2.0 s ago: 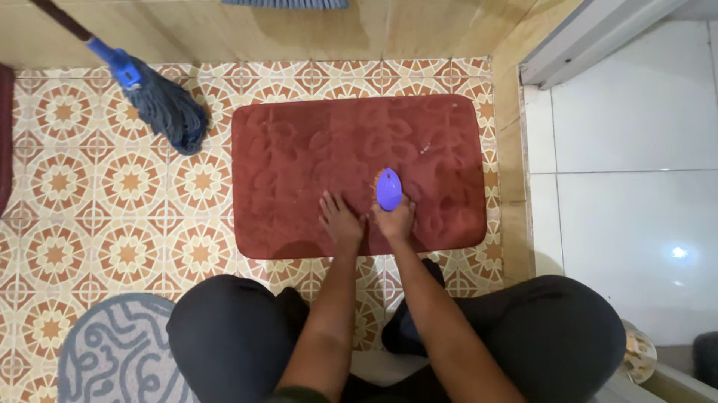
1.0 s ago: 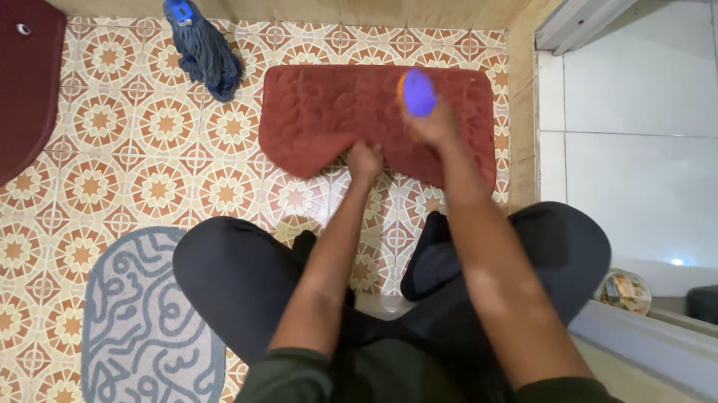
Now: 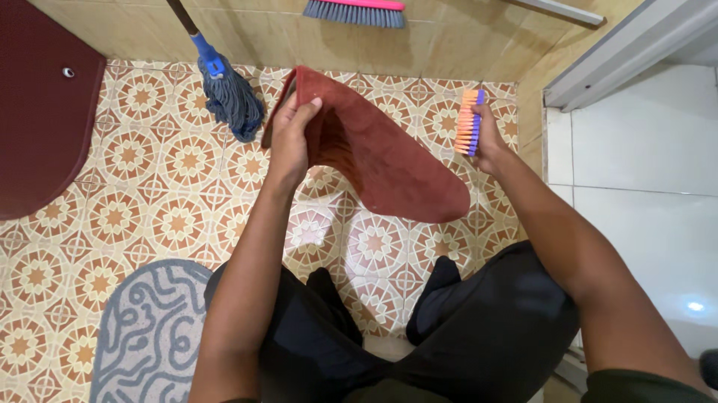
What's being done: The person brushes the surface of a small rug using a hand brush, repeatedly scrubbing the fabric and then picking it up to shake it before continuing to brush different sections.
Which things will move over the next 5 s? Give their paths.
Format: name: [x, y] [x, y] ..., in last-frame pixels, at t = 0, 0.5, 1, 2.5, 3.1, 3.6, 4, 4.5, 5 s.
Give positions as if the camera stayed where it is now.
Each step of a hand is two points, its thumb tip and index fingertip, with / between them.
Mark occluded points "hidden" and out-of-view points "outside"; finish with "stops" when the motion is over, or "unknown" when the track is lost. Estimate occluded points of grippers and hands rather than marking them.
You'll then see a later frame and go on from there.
small red rug: [368, 151] [350, 127] [389, 134] [391, 165] [391, 167] [389, 174] [400, 175] [408, 177] [413, 176]
purple hand brush with orange bristles: [470, 123] [463, 135] [528, 84] [505, 137] [381, 168] [452, 176] [366, 186] [451, 179] [445, 193]
left hand: [317, 101]/[326, 89] [294, 85]/[302, 74] [295, 113]/[251, 77] [316, 213]/[306, 198] [355, 234]/[349, 217] [355, 220]/[343, 224] [376, 234]/[351, 197] [379, 232]/[362, 194] [382, 231]/[369, 191]
right hand: [475, 106]/[463, 120] [464, 116]/[447, 134] [537, 75]/[523, 78] [491, 136]/[518, 143] [375, 183]/[384, 156] [441, 185]/[459, 168] [368, 202]/[364, 181] [438, 189]/[456, 175] [435, 205]/[448, 189]

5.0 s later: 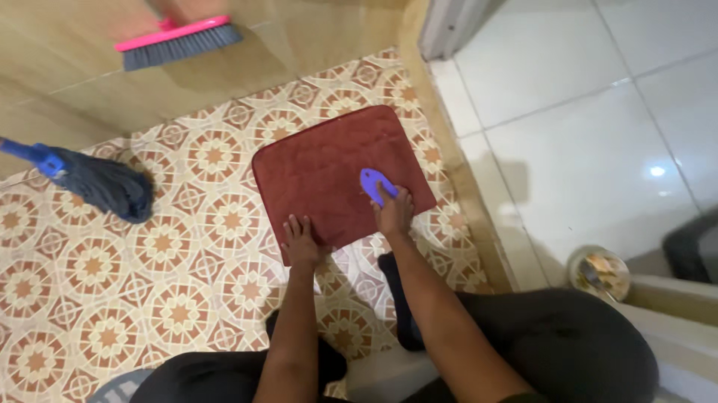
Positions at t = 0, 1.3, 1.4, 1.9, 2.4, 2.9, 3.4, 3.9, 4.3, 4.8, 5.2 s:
small red rug: [340, 181] [359, 181] [358, 181] [359, 184] stops
purple hand brush with orange bristles: [378, 187] [327, 193] [336, 194] [349, 180] [343, 172] [323, 184] [423, 146] [330, 185] [389, 163] [386, 165] [345, 169]
left hand: [336, 250]/[305, 215] [343, 234]/[309, 203] [346, 236]/[310, 205] [346, 237]/[310, 208] [345, 239]/[307, 208] [343, 237]/[306, 209] [350, 235]/[311, 206] [347, 237]/[309, 208] stops
right hand: [373, 204]/[379, 182] [331, 211]/[330, 190] [339, 213]/[340, 193] [344, 197]/[353, 178] [345, 189]/[341, 168] [320, 200]/[324, 178] [412, 153]/[424, 149] [332, 202]/[330, 180] [379, 179]/[397, 158] [382, 183]/[390, 161] [342, 187]/[348, 164]

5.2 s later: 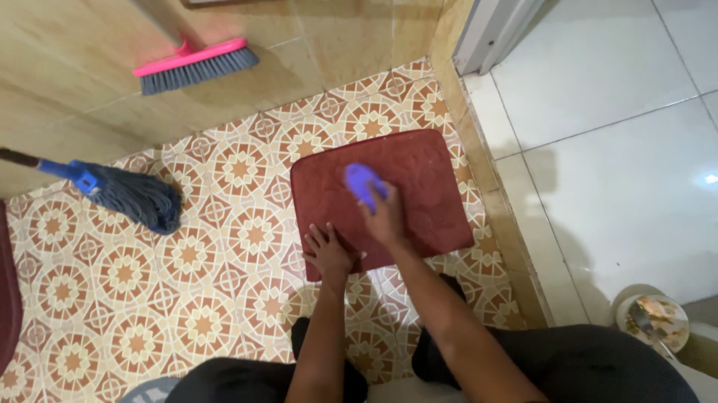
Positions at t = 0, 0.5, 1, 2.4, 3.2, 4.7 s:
small red rug: [380, 203] [376, 204] [375, 207] [307, 190] [353, 196] [365, 189]
purple hand brush with orange bristles: [366, 186] [394, 150] [385, 205] [445, 173] [416, 210] [428, 186]
left hand: [364, 255]/[326, 222] [364, 256]/[325, 224] [362, 255]/[325, 222] [399, 198]/[384, 184] [350, 260]/[313, 242] [356, 257]/[328, 234]
right hand: [362, 204]/[368, 181] [386, 171]/[388, 151] [380, 224]/[390, 199] [448, 170]/[444, 161] [405, 231]/[409, 206] [426, 185]/[436, 182]

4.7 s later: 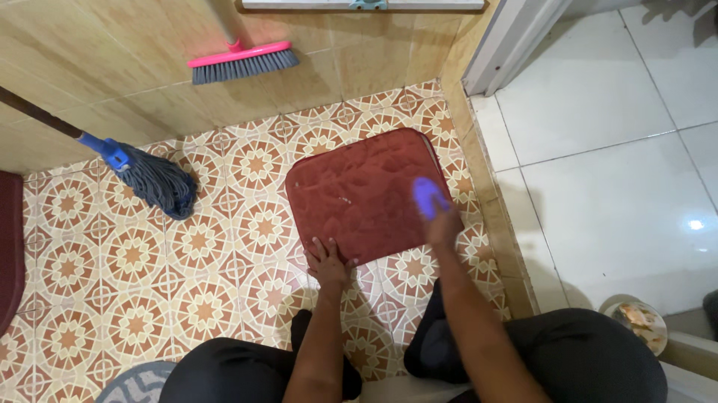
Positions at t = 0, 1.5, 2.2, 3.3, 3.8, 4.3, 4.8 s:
small red rug: [370, 198] [373, 197] [369, 196] [382, 208] stops
purple hand brush with orange bristles: [430, 199] [433, 200] [426, 214] [358, 237] [376, 197] [437, 178] [407, 200]
left hand: [357, 262]/[331, 238] [360, 260]/[333, 236] [323, 245]/[302, 245] [357, 260]/[331, 237] [363, 261]/[332, 238] [362, 261]/[331, 237] [355, 261]/[328, 236]
right hand: [429, 198]/[438, 197] [423, 213]/[437, 198] [422, 217]/[439, 213] [358, 254]/[360, 228] [369, 212]/[379, 192] [426, 190]/[445, 175] [403, 217]/[412, 195]

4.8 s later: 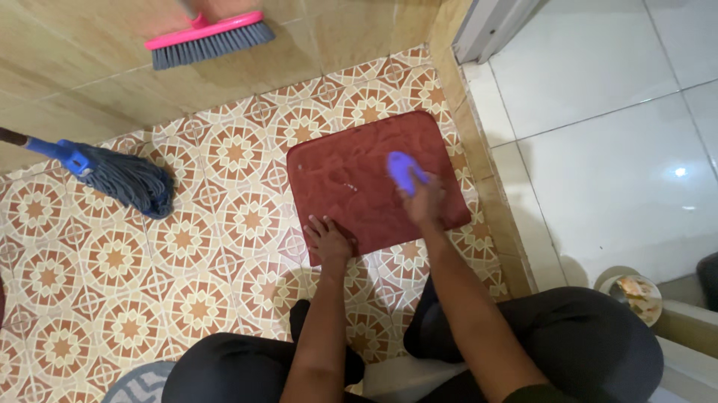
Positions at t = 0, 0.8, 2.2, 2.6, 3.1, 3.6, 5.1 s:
purple hand brush with orange bristles: [406, 174] [394, 158] [423, 151] [340, 164] [407, 136] [413, 147] [420, 159]
right hand: [402, 192]/[411, 169] [391, 175]/[396, 152] [412, 169]/[426, 148] [341, 181]/[345, 155] [396, 151]/[413, 130] [406, 162]/[417, 143] [405, 176]/[420, 154]

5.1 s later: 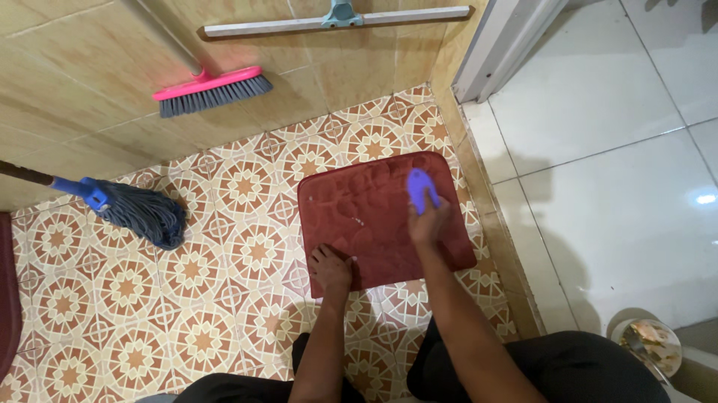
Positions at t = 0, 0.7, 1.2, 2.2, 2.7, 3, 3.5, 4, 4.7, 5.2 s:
small red rug: [385, 223] [384, 222] [383, 222] [394, 216] [389, 215] [391, 217] [392, 213] [396, 217] [326, 246] [311, 248]
purple hand brush with orange bristles: [422, 190] [418, 196] [360, 218] [426, 194] [408, 205] [427, 190] [401, 200] [400, 197] [314, 230] [309, 234]
left hand: [355, 259]/[320, 246] [355, 258]/[320, 245] [354, 257]/[320, 244] [388, 245]/[342, 214] [382, 256]/[342, 218] [382, 257]/[342, 219] [342, 230]/[308, 227] [338, 225]/[334, 228] [279, 279]/[254, 282] [316, 310]/[269, 313]
right hand: [408, 207]/[422, 185] [409, 213]/[417, 189] [362, 235]/[363, 210] [413, 206]/[433, 189] [402, 220]/[412, 197] [414, 202]/[433, 186] [392, 216]/[406, 193] [389, 212]/[408, 192] [311, 250]/[323, 215] [319, 249]/[307, 227]

